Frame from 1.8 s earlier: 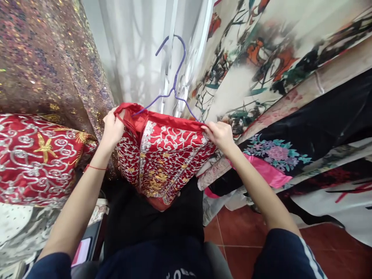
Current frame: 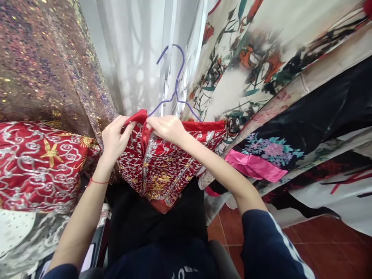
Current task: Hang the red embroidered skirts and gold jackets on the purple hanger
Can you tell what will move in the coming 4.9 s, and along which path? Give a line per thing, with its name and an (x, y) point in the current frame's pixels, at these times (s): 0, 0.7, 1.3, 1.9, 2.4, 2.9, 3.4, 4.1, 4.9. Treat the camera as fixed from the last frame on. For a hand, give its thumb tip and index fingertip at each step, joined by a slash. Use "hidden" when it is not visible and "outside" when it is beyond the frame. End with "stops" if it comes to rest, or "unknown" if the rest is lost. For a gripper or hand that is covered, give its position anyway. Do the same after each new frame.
red embroidered skirt: (164, 161) (165, 163) (163, 166) (167, 156) (169, 156) (169, 156) (168, 153) (169, 154) (164, 156)
left hand: (134, 123)/(136, 124) (135, 124)/(135, 125) (136, 125)/(134, 126) (137, 126)/(135, 128) (137, 125)/(135, 127) (134, 135)/(126, 118) (141, 167)/(139, 164) (145, 172)/(147, 168) (121, 127)/(112, 121)
right hand: (150, 123)/(144, 123) (149, 79)/(138, 89) (148, 138)/(145, 142) (141, 162)/(141, 168) (143, 161)/(142, 162) (140, 165)/(140, 169) (139, 161)/(139, 167) (140, 149)/(136, 154) (218, 124)/(220, 128)

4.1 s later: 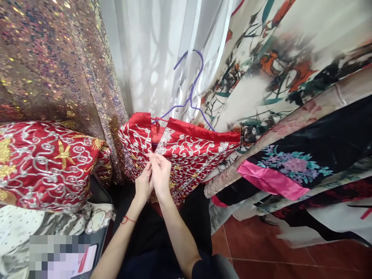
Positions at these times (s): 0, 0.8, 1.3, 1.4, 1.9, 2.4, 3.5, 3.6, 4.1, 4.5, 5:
left hand: (151, 175)/(154, 171) (131, 129)/(123, 123) (131, 118)/(129, 128) (128, 117)/(127, 128) (121, 118)/(126, 125) (119, 114)/(124, 120) (138, 124)/(132, 129) (141, 129)/(136, 128) (141, 132)/(139, 134) (141, 134)/(139, 135) (145, 162)/(140, 162)
right hand: (150, 154)/(145, 158) (233, 132)/(234, 136) (235, 133)/(232, 139) (238, 130)/(233, 135) (247, 132)/(237, 137) (234, 149)/(232, 150) (224, 128)/(224, 133) (225, 128)/(223, 127) (154, 154)/(157, 157) (151, 151)/(151, 156) (144, 156)/(146, 163)

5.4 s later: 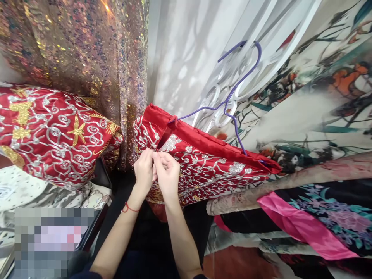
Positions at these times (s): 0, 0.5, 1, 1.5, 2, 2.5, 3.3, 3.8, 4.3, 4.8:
left hand: (152, 154)/(153, 163) (158, 158)/(158, 166) (161, 155)/(160, 162) (168, 174)/(166, 179) (158, 176)/(166, 177) (157, 173)/(161, 172) (160, 176)/(160, 175) (151, 174)/(155, 193) (164, 185)/(165, 185) (157, 180)/(161, 180)
right hand: (153, 151)/(152, 160) (166, 138)/(162, 144) (164, 99)/(167, 106) (182, 149)/(185, 134) (166, 204)/(157, 207) (189, 181)/(186, 176) (158, 196)/(152, 192) (159, 178)/(149, 181) (167, 179)/(163, 182) (162, 186)/(158, 186)

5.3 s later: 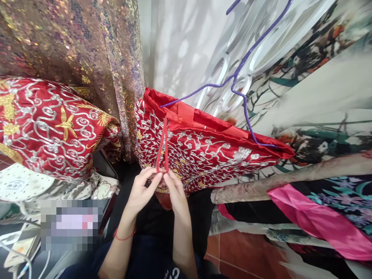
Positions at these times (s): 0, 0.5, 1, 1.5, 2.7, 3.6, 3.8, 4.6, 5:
red embroidered skirt: (194, 149) (194, 149) (194, 148) (194, 148) (192, 152) (194, 157) (194, 157) (190, 157) (191, 162)
left hand: (161, 175)/(165, 173) (164, 174)/(163, 176) (155, 169)/(149, 168) (148, 170)/(159, 170) (108, 165)/(118, 178) (166, 146)/(166, 141) (163, 149)/(166, 143) (134, 106)/(139, 106) (156, 124)/(158, 108)
right hand: (164, 173)/(156, 169) (168, 171)/(159, 170) (171, 172)/(172, 163) (168, 178)/(161, 185) (205, 169)/(197, 168) (175, 149)/(171, 140) (168, 149)/(166, 140) (210, 120)/(202, 125) (197, 135)/(191, 138)

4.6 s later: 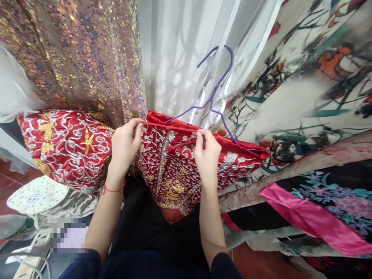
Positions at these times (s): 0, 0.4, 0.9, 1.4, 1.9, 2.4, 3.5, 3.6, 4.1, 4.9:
red embroidered skirt: (186, 163) (186, 166) (186, 166) (189, 164) (186, 166) (184, 161) (184, 164) (183, 165) (184, 161) (177, 160)
left hand: (141, 125)/(144, 125) (157, 138)/(159, 126) (149, 132)/(150, 132) (154, 122)/(156, 119) (141, 114)/(141, 110) (136, 113)/(133, 122) (138, 129)/(138, 132) (138, 131)/(138, 133) (147, 145)/(145, 137) (128, 130)/(128, 132)
right hand: (199, 133)/(193, 136) (190, 144)/(186, 148) (181, 152)/(180, 155) (262, 160)/(257, 157) (241, 157)/(237, 158) (242, 130)/(240, 132) (146, 136)/(155, 136) (145, 137)/(152, 139) (157, 147)/(155, 149) (186, 140)/(182, 144)

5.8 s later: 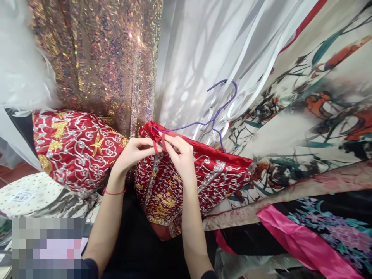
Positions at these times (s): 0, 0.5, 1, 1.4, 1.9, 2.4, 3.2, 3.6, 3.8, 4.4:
left hand: (163, 148)/(160, 150) (160, 153)/(161, 152) (158, 154)/(160, 153) (162, 146)/(160, 147) (145, 122)/(144, 126) (161, 137)/(158, 141) (145, 123)/(139, 123) (142, 119)/(135, 119) (155, 122)/(149, 121) (152, 126)/(145, 136)
right hand: (164, 142)/(158, 136) (156, 144)/(151, 144) (155, 146)/(153, 146) (163, 144)/(163, 142) (185, 138)/(182, 137) (181, 142)/(179, 142) (184, 140)/(182, 137) (188, 145)/(186, 147) (224, 152)/(224, 152) (238, 162)/(233, 172)

